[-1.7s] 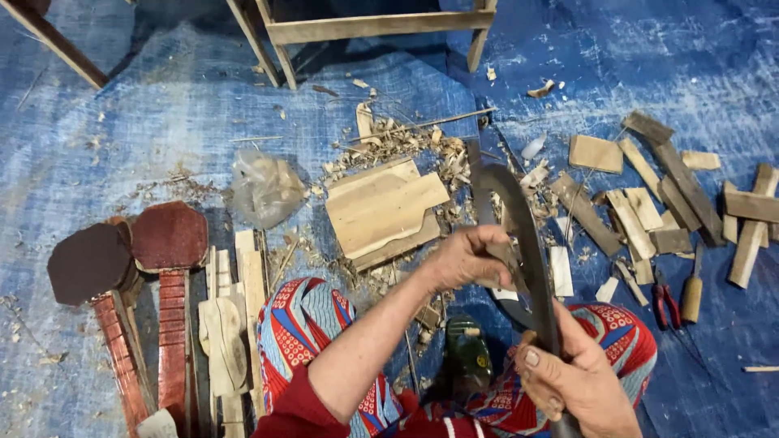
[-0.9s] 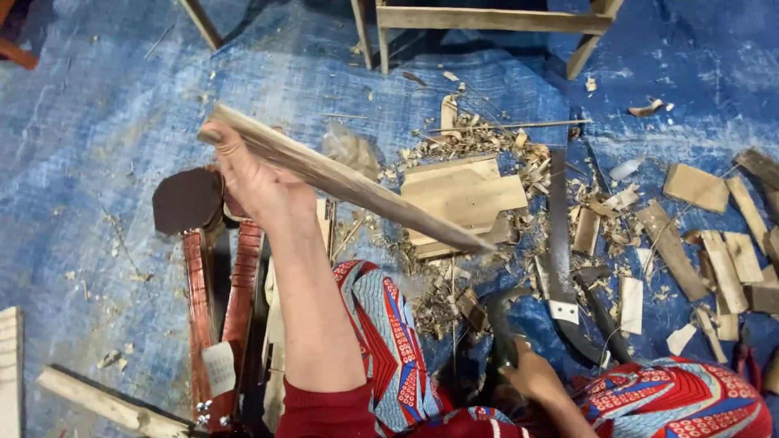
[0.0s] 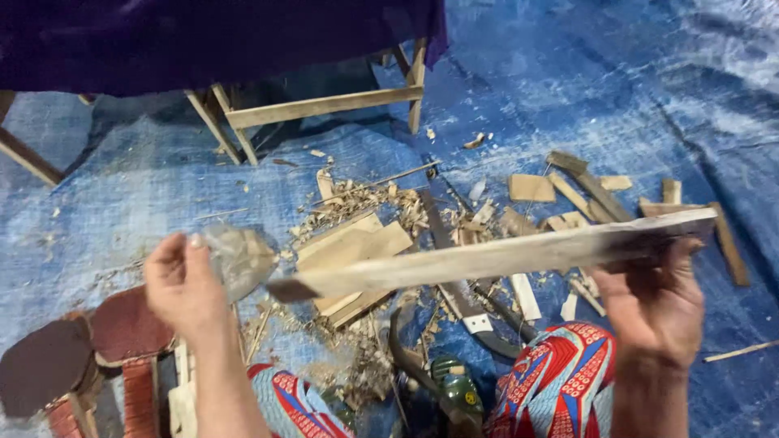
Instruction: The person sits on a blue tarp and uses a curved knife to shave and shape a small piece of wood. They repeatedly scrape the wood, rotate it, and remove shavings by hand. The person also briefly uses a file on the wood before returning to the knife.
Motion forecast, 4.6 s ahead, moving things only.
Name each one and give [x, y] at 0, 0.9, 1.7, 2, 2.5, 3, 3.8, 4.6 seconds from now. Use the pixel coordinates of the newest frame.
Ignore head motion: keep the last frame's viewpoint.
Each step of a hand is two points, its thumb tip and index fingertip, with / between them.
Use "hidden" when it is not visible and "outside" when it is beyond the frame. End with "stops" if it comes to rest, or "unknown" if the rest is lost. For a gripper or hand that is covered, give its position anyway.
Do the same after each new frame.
curved hooked knife: [414, 369] [417, 362] [470, 326] [525, 288] [476, 304] [457, 287] [496, 287] [471, 309]
long pale wooden slat: [493, 257] [399, 297] [434, 272] [439, 283] [457, 307] [450, 295] [448, 300] [464, 319]
left hand: [204, 242]/[186, 238] [424, 292]/[424, 289] [445, 282]/[438, 254] [449, 289]/[444, 266] [470, 309]/[457, 282] [464, 301]/[448, 274] [454, 313]/[456, 294] [461, 321]/[474, 308]
right hand: [676, 242]/[654, 218] [413, 398]/[416, 349] unknown

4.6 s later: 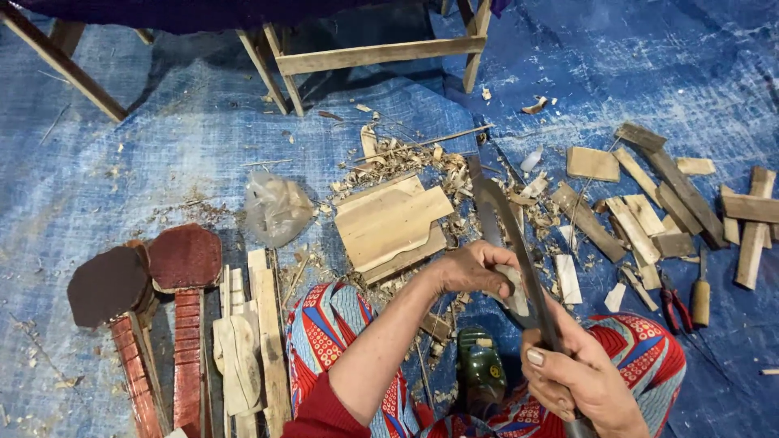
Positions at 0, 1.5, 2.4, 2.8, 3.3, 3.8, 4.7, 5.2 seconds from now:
curved hooked knife: [532, 282] [532, 279] [533, 275] [540, 276] [537, 278] [541, 280] [544, 292] [543, 295]
left hand: [509, 293]/[524, 283] [510, 289]/[532, 276] [513, 303]/[518, 251] [510, 305]/[521, 253] [510, 299]/[518, 250] [509, 313]/[522, 258] [511, 310]/[519, 259] [507, 317]/[515, 264]
right hand: [528, 354]/[523, 280] [527, 347]/[520, 278] [529, 346]/[523, 272] [532, 346]/[526, 269] [530, 339]/[523, 272] [534, 347]/[522, 278] [532, 352]/[520, 282] [533, 376]/[523, 289]

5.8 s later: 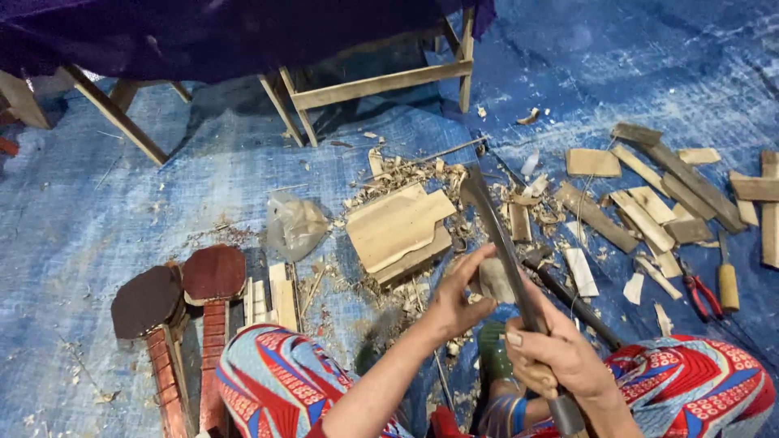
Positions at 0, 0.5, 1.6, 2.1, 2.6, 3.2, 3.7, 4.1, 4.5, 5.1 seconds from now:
curved hooked knife: [515, 277] [522, 298] [517, 287] [508, 285] [499, 287] [492, 285] [495, 271] [498, 277] [509, 273] [509, 284]
long pale wooden slat: [495, 281] [504, 308] [496, 298] [486, 300] [479, 298] [476, 294] [476, 293] [487, 297] [495, 303] [495, 314]
left hand: [494, 309]/[492, 254] [491, 316]/[495, 263] [473, 302]/[473, 269] [446, 307]/[459, 272] [489, 207]/[487, 224] [475, 194]/[463, 221] [437, 254]/[431, 230] [472, 311]/[469, 270] [471, 310]/[469, 273] [473, 300]/[465, 264]
right hand: [512, 345]/[502, 276] [516, 371]/[500, 299] [517, 377]/[504, 307] [509, 358]/[505, 298] [496, 350]/[490, 289] [495, 351]/[493, 286] [495, 350]/[487, 289] [503, 342]/[493, 286] [507, 358]/[499, 301] [505, 375]/[503, 310]

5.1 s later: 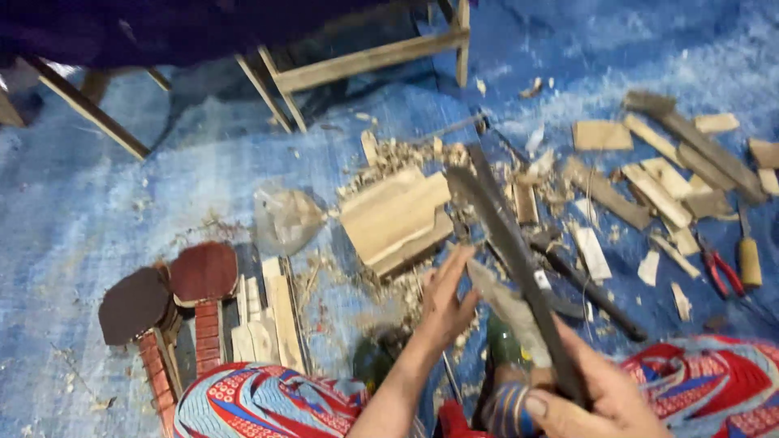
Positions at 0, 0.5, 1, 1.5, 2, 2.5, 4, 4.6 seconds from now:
curved hooked knife: [523, 277] [520, 266] [518, 262] [509, 270] [456, 279] [495, 265] [482, 258] [458, 290]
long pale wooden slat: [505, 307] [507, 297] [509, 299] [497, 292] [451, 291] [479, 287] [484, 287] [454, 292]
left hand: [481, 291]/[472, 253] [487, 289]/[474, 251] [490, 293]/[480, 252] [471, 286]/[468, 245] [460, 301]/[437, 267] [426, 291]/[414, 262] [432, 293]/[430, 280] [459, 303]/[437, 276]
right hand: [521, 382]/[516, 306] [520, 370]/[512, 305] [517, 367]/[510, 308] [506, 358]/[504, 304] [461, 334]/[451, 284] [497, 361]/[499, 301] [494, 345]/[501, 297] [462, 345]/[450, 299]

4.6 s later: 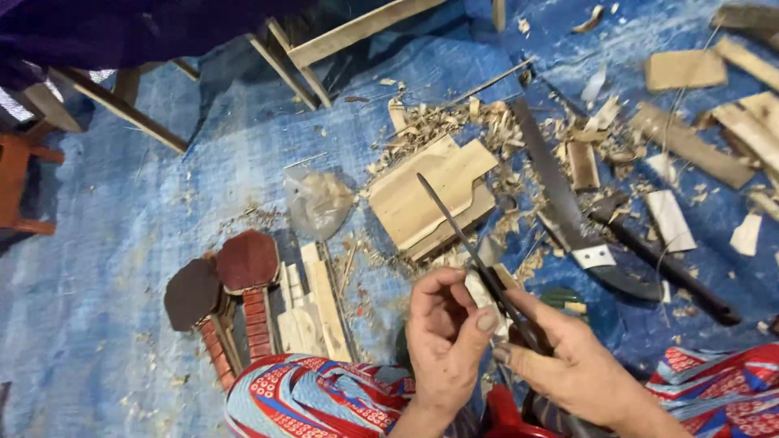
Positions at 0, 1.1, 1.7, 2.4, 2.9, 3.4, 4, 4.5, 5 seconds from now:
curved hooked knife: [492, 282] [506, 295] [503, 295] [496, 303] [507, 301] [487, 307] [494, 302] [503, 302] [496, 305]
long pale wooden slat: [483, 294] [496, 307] [485, 292] [487, 304] [483, 306] [474, 304] [475, 299] [474, 296] [479, 304]
left hand: [489, 309]/[462, 275] [500, 329]/[471, 299] [488, 323]/[460, 299] [489, 322]/[462, 300] [483, 322]/[458, 300] [473, 319]/[451, 301] [475, 318]/[454, 303] [474, 316]/[454, 300] [474, 321]/[458, 306]
right hand: [499, 346]/[484, 292] [519, 376]/[505, 284] [519, 385]/[523, 282] [513, 375]/[513, 280] [528, 384]/[495, 291] [503, 373]/[504, 285] [516, 393]/[506, 302] [522, 388]/[503, 297] [515, 396]/[514, 300]

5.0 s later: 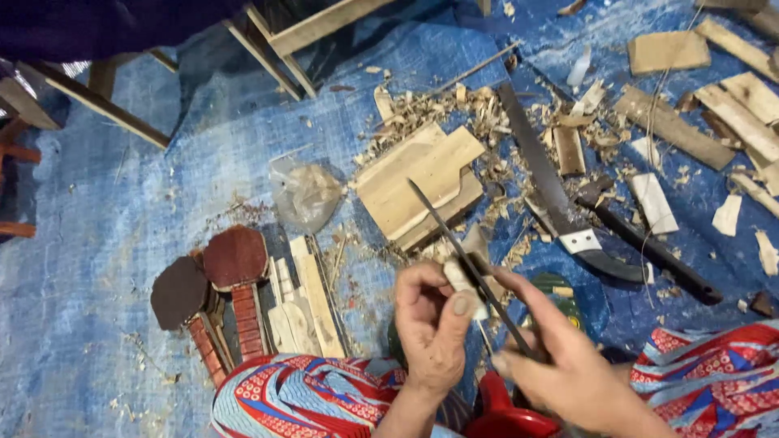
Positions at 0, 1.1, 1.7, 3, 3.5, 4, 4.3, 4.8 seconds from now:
long pale wooden slat: [463, 282] [452, 277] [448, 274] [448, 271] [453, 280] [449, 277] [450, 275] [447, 284]
right hand: [501, 373]/[499, 279] [496, 358]/[489, 268] [492, 352]/[496, 266] [498, 361]/[494, 271] [512, 388]/[514, 286] [497, 347]/[496, 267] [506, 360]/[490, 277] [497, 355]/[493, 276]

